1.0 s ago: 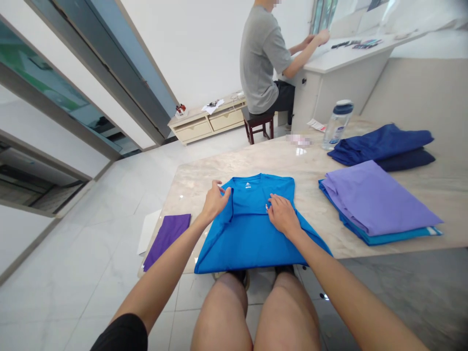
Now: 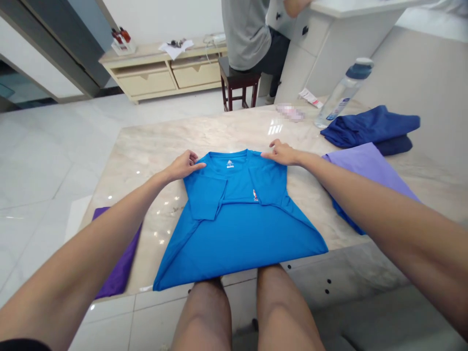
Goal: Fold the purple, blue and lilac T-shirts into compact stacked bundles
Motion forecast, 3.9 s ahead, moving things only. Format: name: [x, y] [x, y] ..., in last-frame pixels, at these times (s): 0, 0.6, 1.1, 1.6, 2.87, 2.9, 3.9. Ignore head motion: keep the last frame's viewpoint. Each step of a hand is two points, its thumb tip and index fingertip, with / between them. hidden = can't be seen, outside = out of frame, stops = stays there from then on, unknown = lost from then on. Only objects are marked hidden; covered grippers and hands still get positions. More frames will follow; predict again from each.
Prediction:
blue T-shirt with white print: [235, 219] [236, 217] [224, 190] [231, 212] [233, 209] [233, 208] [228, 211]
left hand: [205, 168]/[198, 161] [194, 178]/[186, 176] [160, 118]/[165, 118] [177, 228]/[189, 228] [184, 181]/[182, 186] [182, 180]/[180, 185] [197, 263]/[197, 266]
right hand: [261, 160]/[269, 151] [273, 159]/[271, 155] [284, 99]/[274, 103] [302, 208]/[288, 209] [274, 164]/[275, 169] [275, 163]/[277, 166] [288, 208]/[290, 206]

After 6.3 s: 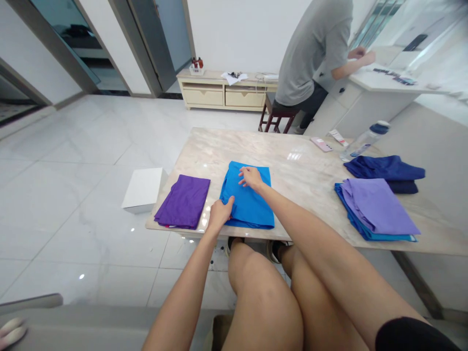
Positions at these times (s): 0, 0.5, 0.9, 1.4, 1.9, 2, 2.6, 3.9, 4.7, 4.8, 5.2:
blue T-shirt with white print: [249, 197] [249, 196] [246, 197] [244, 196] [244, 196] [247, 195] [271, 190] [263, 211] stops
left hand: [233, 198]/[231, 207] [232, 202]/[234, 194] [230, 211]/[224, 218] [231, 181]/[226, 184] [239, 187]/[229, 189] [240, 184]/[231, 187] [252, 185]/[238, 185] [243, 203]/[236, 203] [242, 220]/[245, 213] [235, 220]/[237, 215] [240, 208]/[236, 212]
right hand: [243, 169]/[239, 173] [259, 183]/[256, 186] [254, 188]/[253, 189] [271, 189]/[270, 191] [259, 191]/[265, 195] [263, 189]/[266, 191] [318, 170]/[313, 174] [288, 202]/[289, 209] [294, 225]/[287, 213] [307, 226]/[296, 219] [315, 209]/[306, 206]

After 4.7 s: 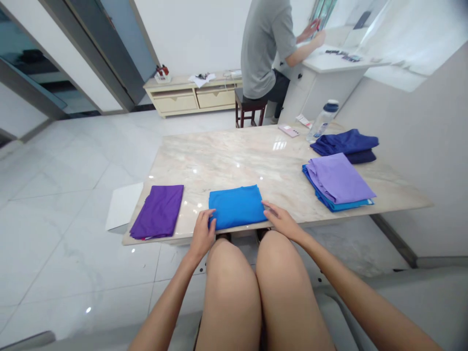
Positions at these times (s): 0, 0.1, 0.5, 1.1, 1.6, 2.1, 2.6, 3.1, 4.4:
blue T-shirt with white print: [237, 207] [237, 207] [238, 207] [245, 205] [207, 211] [122, 206] [158, 203] [156, 214] [156, 214]
left hand: [216, 218]/[219, 211] [208, 219]/[210, 215] [213, 207]/[209, 211] [233, 205]/[227, 204] [199, 199]/[196, 199] [103, 192]/[97, 198] [149, 213]/[144, 214] [134, 225]/[132, 228] [233, 320]/[232, 292]
right hand: [265, 213]/[259, 203] [276, 211]/[268, 207] [283, 193]/[276, 193] [282, 199]/[279, 199] [283, 200]/[281, 201] [284, 200]/[283, 201] [285, 199]/[285, 200] [285, 199]/[286, 200] [334, 282]/[316, 258]

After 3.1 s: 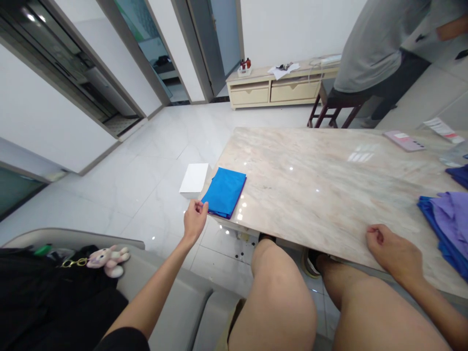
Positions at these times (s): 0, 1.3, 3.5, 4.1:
left hand: [207, 197]/[205, 198] [290, 332]/[305, 310] unknown
right hand: [371, 229]/[370, 231] outside/[419, 333] outside outside

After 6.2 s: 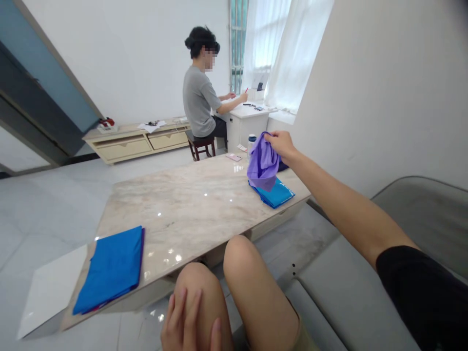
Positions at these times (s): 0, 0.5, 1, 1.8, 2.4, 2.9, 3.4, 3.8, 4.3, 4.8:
lilac T-shirt: [263, 164] [213, 227] [180, 199] [207, 226] [213, 229] [213, 229] [215, 220] [202, 211] [195, 226] [204, 255]
right hand: [264, 136]/[263, 138] [175, 170]/[191, 174] [194, 119]/[198, 133] [245, 214]/[245, 217] [238, 220]/[247, 213] [247, 219]/[247, 217] [238, 175]/[237, 173] [265, 79]/[253, 87] [256, 106]/[247, 117] [302, 92]/[278, 102]

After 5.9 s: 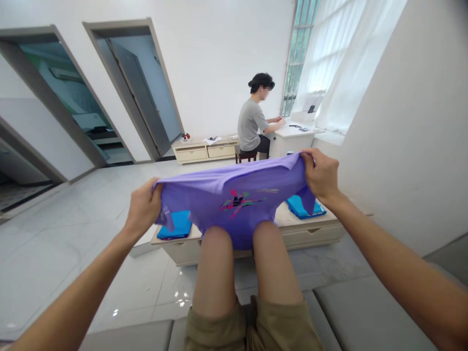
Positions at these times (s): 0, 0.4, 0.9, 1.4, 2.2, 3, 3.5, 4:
lilac T-shirt: [235, 200] [240, 196] [238, 204] [234, 207] [238, 210] [237, 211] [238, 211] [242, 210]
left hand: [160, 179]/[164, 186] [180, 182]/[181, 187] [197, 191]/[195, 198] [215, 191]/[213, 185] [224, 218]/[221, 211] [196, 196]/[197, 197] [186, 196]/[187, 196] [217, 187]/[216, 188]
right hand: [303, 148]/[298, 149] [281, 150]/[282, 153] [261, 170]/[262, 174] [248, 185]/[246, 179] [258, 211]/[259, 204] stops

